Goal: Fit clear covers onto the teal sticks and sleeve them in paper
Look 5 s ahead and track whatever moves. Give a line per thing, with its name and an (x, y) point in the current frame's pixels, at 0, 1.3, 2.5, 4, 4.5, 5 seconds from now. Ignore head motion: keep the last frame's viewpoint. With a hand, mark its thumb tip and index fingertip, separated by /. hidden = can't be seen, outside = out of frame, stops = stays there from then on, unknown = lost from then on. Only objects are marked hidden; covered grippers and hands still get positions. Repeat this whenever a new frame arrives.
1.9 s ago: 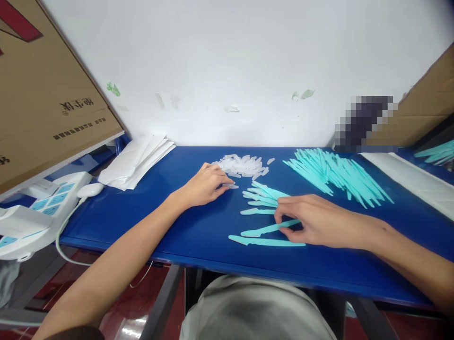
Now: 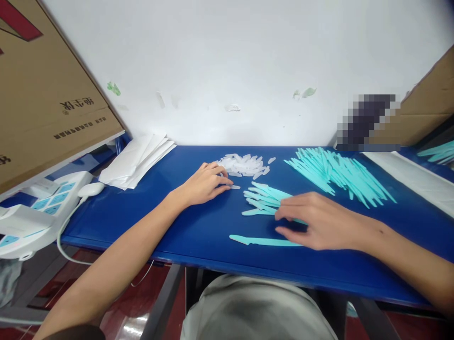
bunch of capped teal sticks: (269, 197) (269, 197) (271, 200) (303, 175) (306, 166) (288, 182)
white paper sleeve: (138, 157) (138, 157) (138, 157) (135, 143) (167, 102) (173, 120)
left hand: (229, 188)/(232, 187) (239, 185)/(242, 185) (254, 205)/(259, 192) (133, 142)/(128, 142) (168, 134)/(154, 121) (182, 132)/(180, 134)
right hand: (279, 226)/(282, 228) (289, 237)/(291, 239) (282, 204)/(291, 207) (273, 189)/(285, 187) (275, 176)/(288, 190) (266, 195)/(288, 200)

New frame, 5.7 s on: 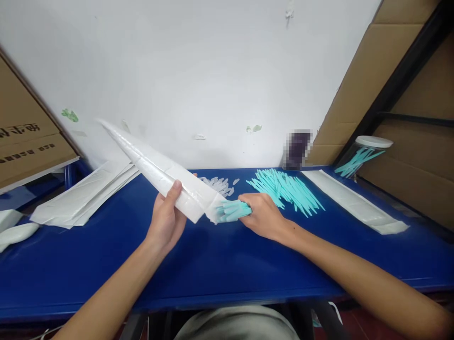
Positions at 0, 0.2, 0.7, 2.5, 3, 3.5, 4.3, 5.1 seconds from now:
bunch of capped teal sticks: (234, 211) (234, 237) (239, 201) hidden hidden hidden hidden hidden
white paper sleeve: (169, 177) (167, 194) (160, 211) (251, 192) hidden hidden (371, 176) (360, 180)
white paper sleeve: (353, 201) (353, 201) (353, 201) (353, 201) (353, 201) (353, 201) (347, 196) (381, 233)
left hand: (181, 178)/(188, 177) (182, 183)/(186, 183) (193, 207)/(191, 200) (229, 190)/(256, 180) (347, 207)/(417, 278) (242, 201)/(250, 214) (378, 236)/(363, 221) (412, 252)/(367, 219)
right hand: (239, 210)/(251, 215) (234, 219)/(246, 226) (252, 198)/(251, 198) (259, 110)/(268, 128) unknown

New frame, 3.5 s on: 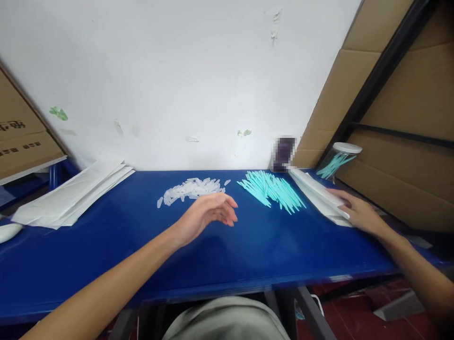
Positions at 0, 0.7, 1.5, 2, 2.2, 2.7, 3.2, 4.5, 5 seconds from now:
white paper sleeve: hidden (342, 177) (334, 181) (323, 181) (321, 184) (317, 190) stops
white paper sleeve: (335, 218) (322, 194) (350, 226) (338, 207) (340, 212) stops
bunch of teal sticks: hidden hidden hidden hidden hidden hidden (259, 189) (220, 217) (223, 222)
left hand: (230, 197)/(237, 209) (346, 228)/(335, 216) (373, 241)/(340, 215) (337, 195)/(317, 183) (330, 190)/(323, 188) (190, 179)/(194, 175) (174, 182)/(179, 179) (205, 213)/(212, 203) (209, 226)/(218, 211)

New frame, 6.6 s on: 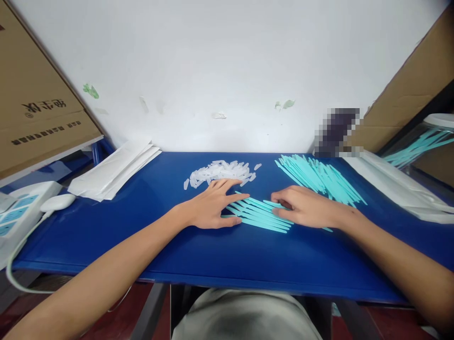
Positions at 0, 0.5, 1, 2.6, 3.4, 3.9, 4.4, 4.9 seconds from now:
teal stick: (278, 205) (279, 201) (270, 194) (280, 201) (280, 201) (260, 202) hidden hidden
left hand: (242, 222)/(252, 195) (241, 222)/(253, 196) (248, 214)/(253, 190) outside (254, 219)/(260, 207) (254, 224)/(259, 209) (252, 214)/(257, 198) (250, 206)/(255, 195)
right hand: (276, 209)/(286, 212) (270, 188)/(268, 185) (267, 199)/(275, 202) (296, 177)/(301, 176) (282, 204)/(286, 205) (265, 201)/(266, 203) (298, 176)/(304, 175) (303, 171)/(303, 176)

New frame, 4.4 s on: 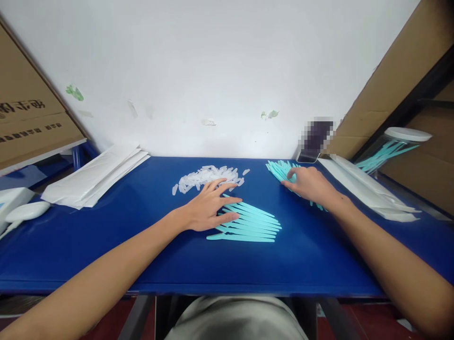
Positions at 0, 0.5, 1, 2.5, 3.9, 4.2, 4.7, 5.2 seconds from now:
teal stick: hidden hidden hidden hidden (248, 199) (249, 190) (253, 187) (247, 188)
left hand: (239, 219)/(245, 203) (237, 211)/(243, 200) (219, 179)/(222, 179) (223, 186)/(223, 189) (225, 189)/(229, 187) (221, 188)/(220, 189) (220, 184)/(220, 185) (224, 183)/(225, 186)
right hand: (283, 181)/(289, 180) (287, 177)/(288, 181) (254, 198)/(258, 204) (260, 190)/(260, 193) (260, 200)/(262, 205) (263, 188)/(264, 193) (260, 189)/(259, 188) (260, 189)/(257, 192)

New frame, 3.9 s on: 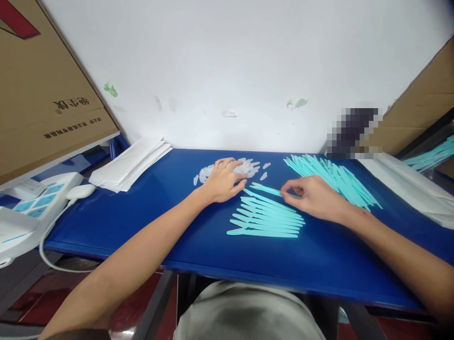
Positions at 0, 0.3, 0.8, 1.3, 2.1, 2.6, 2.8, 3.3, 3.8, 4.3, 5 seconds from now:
teal stick: (273, 190) (274, 181) (278, 178) (272, 178) (273, 188) stops
teal stick: (267, 198) (267, 198) (267, 198) (267, 198) (267, 198) (265, 197) (267, 195) (274, 182) (274, 174) (274, 174) (270, 191)
clear plastic cover: hidden (244, 178) (245, 176) (249, 176) (256, 183) stops
clear plastic cover: hidden hidden hidden hidden hidden hidden (237, 181) (242, 175) (243, 171) (243, 170) (250, 189)
left hand: (245, 181)/(248, 179) (240, 180)/(238, 181) (240, 175)/(239, 177) (244, 175)/(244, 177) (229, 171)/(230, 171) (233, 182)/(229, 181) (233, 182)/(231, 183) (233, 177)/(238, 176) (239, 173)/(244, 172) (240, 170)/(242, 175) (246, 183)/(247, 181)
right hand: (282, 193)/(283, 199) (285, 182)/(286, 187) (282, 183)/(281, 182) (282, 183)/(278, 186) (281, 191)/(282, 195) (278, 200)/(276, 203) (278, 200)/(279, 204) (285, 185)/(286, 188) (286, 179)/(285, 181) (286, 179)/(278, 179) (281, 192)/(279, 194)

